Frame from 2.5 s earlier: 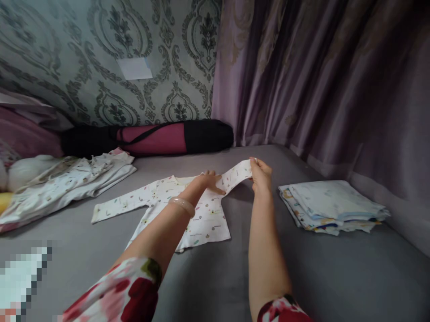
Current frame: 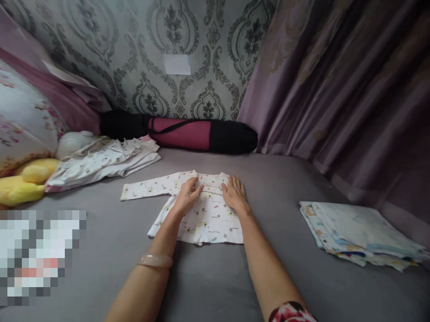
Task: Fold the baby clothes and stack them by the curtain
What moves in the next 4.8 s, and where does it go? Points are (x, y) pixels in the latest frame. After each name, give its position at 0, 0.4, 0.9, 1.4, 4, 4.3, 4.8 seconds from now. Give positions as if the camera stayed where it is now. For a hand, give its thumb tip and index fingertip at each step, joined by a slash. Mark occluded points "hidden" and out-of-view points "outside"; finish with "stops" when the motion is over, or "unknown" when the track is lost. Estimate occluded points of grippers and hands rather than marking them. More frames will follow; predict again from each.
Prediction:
left hand: (202, 185)/(201, 179) (202, 192)/(201, 188) (192, 185)/(189, 184) (187, 187)/(184, 186) (160, 181)/(159, 181) (134, 185)/(120, 189) (130, 190)/(122, 192)
right hand: (223, 184)/(230, 177) (223, 185)/(230, 178) (217, 183)/(222, 175) (213, 182)/(219, 174) (219, 180)/(228, 175) (219, 181)/(227, 175) (200, 179)/(198, 175)

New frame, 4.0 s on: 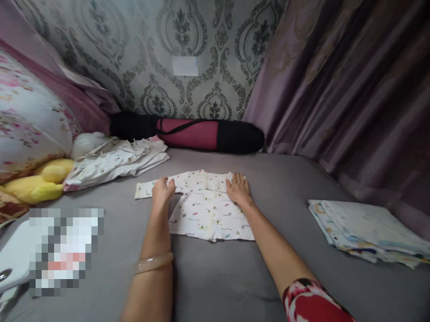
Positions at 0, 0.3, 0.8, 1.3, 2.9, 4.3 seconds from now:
left hand: (172, 180)/(170, 180) (148, 184)/(134, 187) (144, 189)/(135, 190) unknown
right hand: (228, 179)/(236, 174) (228, 180)/(235, 174) (210, 178)/(207, 174) (186, 184)/(188, 176) (218, 180)/(216, 174) (208, 186)/(210, 176)

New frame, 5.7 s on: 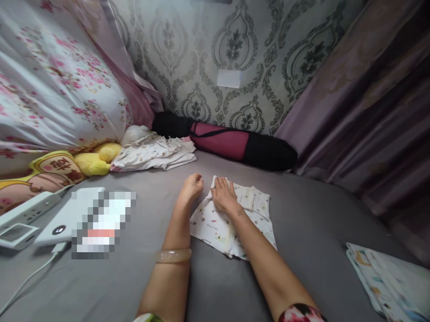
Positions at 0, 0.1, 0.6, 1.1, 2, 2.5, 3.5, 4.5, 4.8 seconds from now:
left hand: (201, 180)/(203, 177) (201, 181)/(202, 177) (201, 181)/(201, 178) (208, 183)/(210, 180) (223, 195)/(226, 191) (223, 194)/(225, 190) (247, 213)/(249, 203) (227, 224)/(226, 209) (216, 226)/(216, 210)
right hand: (212, 188)/(215, 179) (209, 188)/(214, 179) (204, 185)/(209, 178) (219, 188)/(222, 178) (234, 196)/(237, 187) (249, 198)/(254, 192) (248, 225)/(249, 209) (236, 229)/(238, 211) (225, 233)/(227, 215)

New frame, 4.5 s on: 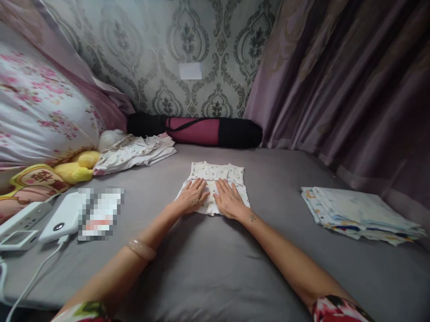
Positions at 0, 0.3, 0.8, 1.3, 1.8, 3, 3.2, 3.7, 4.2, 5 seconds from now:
white patterned baby shirt: (214, 188) (214, 188) (214, 190) (214, 190) (214, 190) (218, 172) stops
left hand: (208, 194)/(207, 184) (200, 198)/(200, 188) (183, 195)/(181, 187) (184, 197)/(181, 191) (176, 205)/(186, 197) (195, 162)/(197, 163) (195, 163)/(196, 164) (192, 164)/(189, 164) (214, 172)/(215, 168) (201, 170)/(196, 164)
right hand: (215, 195)/(217, 183) (206, 200)/(208, 188) (243, 192)/(241, 185) (244, 203)/(243, 196) (250, 211)/(239, 205) (241, 167)/(240, 168) (241, 168)/(241, 169) (245, 169)/(245, 170) (216, 172)/(215, 166) (232, 173)/(237, 167)

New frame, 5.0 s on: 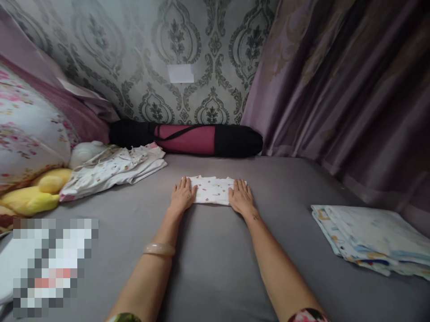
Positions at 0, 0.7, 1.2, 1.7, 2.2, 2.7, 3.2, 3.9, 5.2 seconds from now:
left hand: (195, 187)/(189, 179) (194, 186)/(188, 179) (202, 188)/(197, 180) (214, 191)/(212, 183) (217, 190)/(217, 183) (207, 189)/(209, 182) (204, 185)/(198, 177) (195, 184)/(188, 177) (190, 183)/(194, 178)
right hand: (231, 189)/(236, 181) (231, 188)/(237, 181) (221, 190)/(226, 181) (218, 192)/(220, 183) (224, 186)/(224, 179) (210, 190)/(211, 181) (217, 188)/(221, 179) (230, 186)/(236, 179) (231, 187)/(237, 180)

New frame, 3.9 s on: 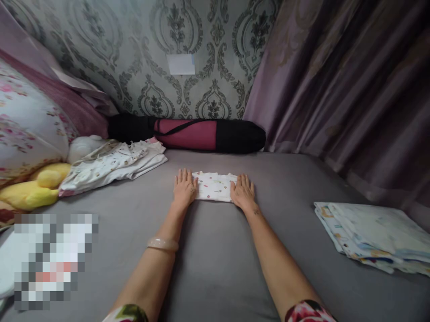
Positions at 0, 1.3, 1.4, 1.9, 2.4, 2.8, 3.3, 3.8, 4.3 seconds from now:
white patterned baby shirt: (214, 187) (214, 187) (214, 187) (213, 188) (215, 187) (215, 187) (219, 176) (220, 204) (215, 213)
left hand: (197, 180)/(190, 173) (192, 179)/(195, 174) (192, 180)/(195, 174) (193, 181)/(196, 173) (192, 180)/(195, 177) (192, 176)/(195, 173) (190, 165)/(192, 160) (182, 200)/(187, 198) (171, 226)/(192, 216)
right hand: (232, 183)/(238, 175) (233, 184)/(239, 177) (233, 184)/(238, 177) (232, 181)/(238, 179) (234, 181)/(238, 176) (239, 179)/(238, 177) (247, 171)/(247, 168) (252, 206)/(247, 203) (258, 230)/(236, 219)

